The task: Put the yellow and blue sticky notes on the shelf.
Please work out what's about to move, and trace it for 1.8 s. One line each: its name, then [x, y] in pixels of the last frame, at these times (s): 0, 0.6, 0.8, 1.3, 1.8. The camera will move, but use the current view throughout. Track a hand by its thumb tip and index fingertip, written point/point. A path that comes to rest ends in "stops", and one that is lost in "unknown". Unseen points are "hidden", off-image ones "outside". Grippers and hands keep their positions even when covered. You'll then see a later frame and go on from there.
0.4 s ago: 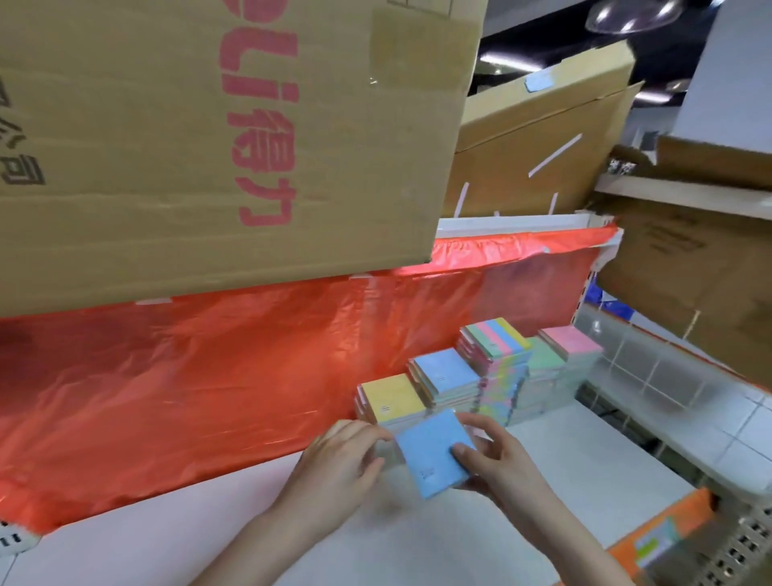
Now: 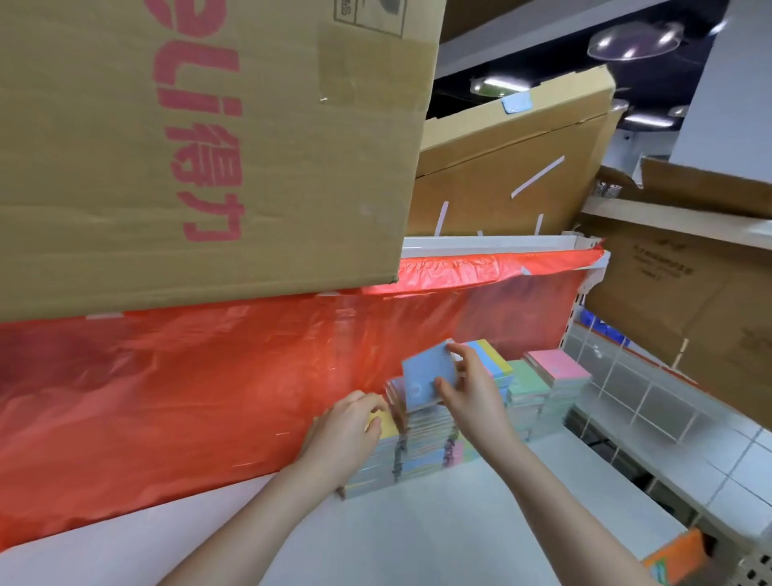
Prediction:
left hand: [381, 412]/[392, 402] [413, 416]/[402, 380] [415, 412]/[404, 380] [423, 403]/[410, 378] [472, 378]/[459, 363]
right hand: [439, 379]/[444, 346] [444, 382]/[428, 376] [431, 389]/[427, 387] [483, 350]/[472, 344] [476, 384]/[486, 348]

